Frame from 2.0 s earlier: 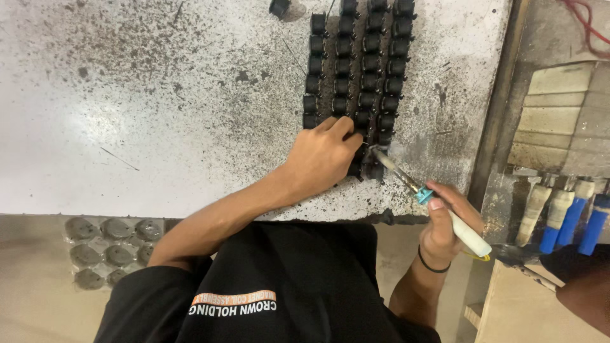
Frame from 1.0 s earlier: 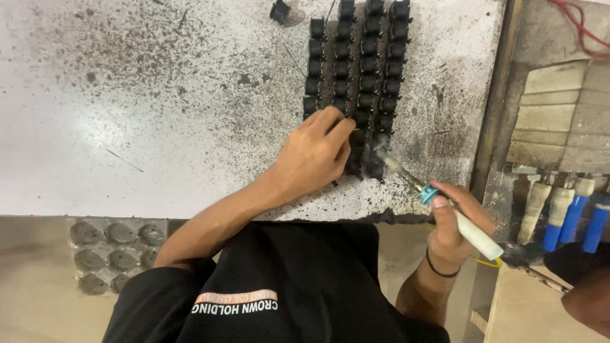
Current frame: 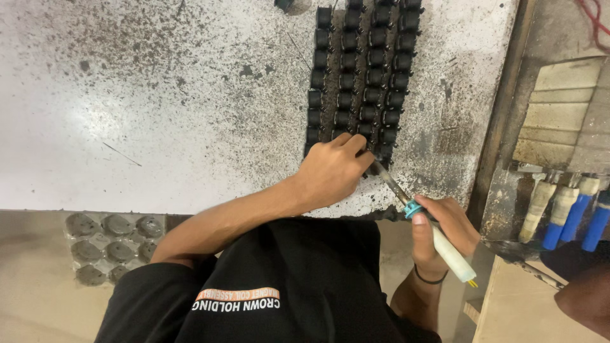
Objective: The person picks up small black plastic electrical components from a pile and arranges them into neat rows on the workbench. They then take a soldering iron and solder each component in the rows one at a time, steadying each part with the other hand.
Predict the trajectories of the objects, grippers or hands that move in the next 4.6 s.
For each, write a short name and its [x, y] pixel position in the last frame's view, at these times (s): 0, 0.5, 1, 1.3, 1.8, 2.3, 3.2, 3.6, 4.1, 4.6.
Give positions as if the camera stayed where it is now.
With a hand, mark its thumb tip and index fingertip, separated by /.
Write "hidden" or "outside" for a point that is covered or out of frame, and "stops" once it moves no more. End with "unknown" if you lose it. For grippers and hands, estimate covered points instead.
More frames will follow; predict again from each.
soldering iron with white handle and teal collar: [421, 218] [441, 223] [421, 237] [421, 236] [417, 236] [418, 236] [393, 245] [387, 246] [407, 228] [399, 228]
left hand: [354, 167]/[360, 161] [346, 157]/[354, 144] [345, 181]/[355, 171] [344, 184]/[354, 173] [348, 185]/[359, 175] [355, 180]/[364, 168] [323, 192]/[333, 180] [323, 196]/[336, 180] [304, 173]/[315, 163] [324, 178]/[336, 165]
right hand: [417, 210]/[424, 194] [441, 218]/[443, 200] [423, 235]/[426, 217] [423, 234]/[426, 215] [414, 230]/[421, 214] [419, 229]/[425, 214] [393, 240]/[396, 224] [384, 238]/[388, 224] [412, 227]/[412, 208] [396, 223]/[400, 207]

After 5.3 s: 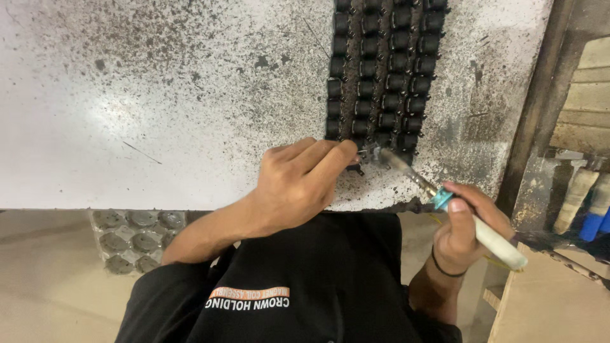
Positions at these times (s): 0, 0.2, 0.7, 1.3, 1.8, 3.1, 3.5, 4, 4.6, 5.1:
soldering iron with white handle and teal collar: [450, 205] [433, 202] [426, 199] [446, 179] [443, 174] [447, 152] [439, 148] [457, 135] [456, 127] [451, 120]
left hand: [331, 161]/[349, 148] [338, 148]/[360, 125] [350, 153]/[358, 142] [347, 129]/[361, 116] [355, 130]/[361, 124] [356, 112]/[365, 103] [363, 116]/[371, 101] [365, 76]/[379, 63] [361, 87]/[367, 80] [364, 100]/[372, 84]
right hand: [453, 202]/[451, 185] [439, 200]/[439, 183] [423, 190]/[429, 176] [451, 175]/[454, 160] [446, 170]/[450, 156] [449, 147]/[451, 132] [427, 131]/[434, 122] [464, 129]/[463, 114] [461, 121]/[460, 108] [447, 107]/[448, 98]

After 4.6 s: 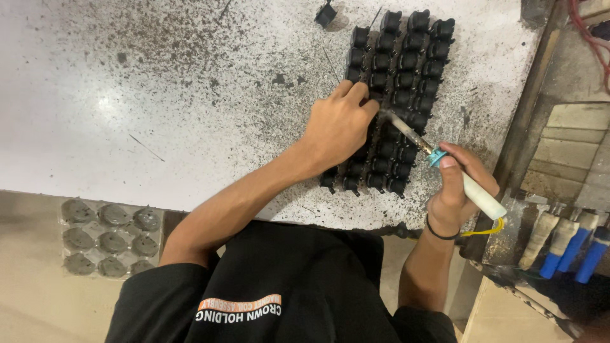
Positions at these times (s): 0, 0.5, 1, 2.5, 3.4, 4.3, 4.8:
soldering iron with white handle and teal collar: [444, 163] [442, 156] [457, 154] [468, 136] [462, 116] [477, 110] [466, 99]
left hand: [363, 115]/[369, 110] [364, 127]/[373, 114] [362, 129]/[378, 111] [376, 96]/[385, 84] [372, 79]/[379, 73] [398, 65]/[403, 52] [367, 59]/[377, 53]
right hand: [449, 157]/[449, 146] [439, 143]/[441, 136] [458, 147]/[456, 134] [468, 127]/[468, 113] [462, 109]/[461, 94] [476, 103]/[473, 90] [468, 93]/[467, 81]

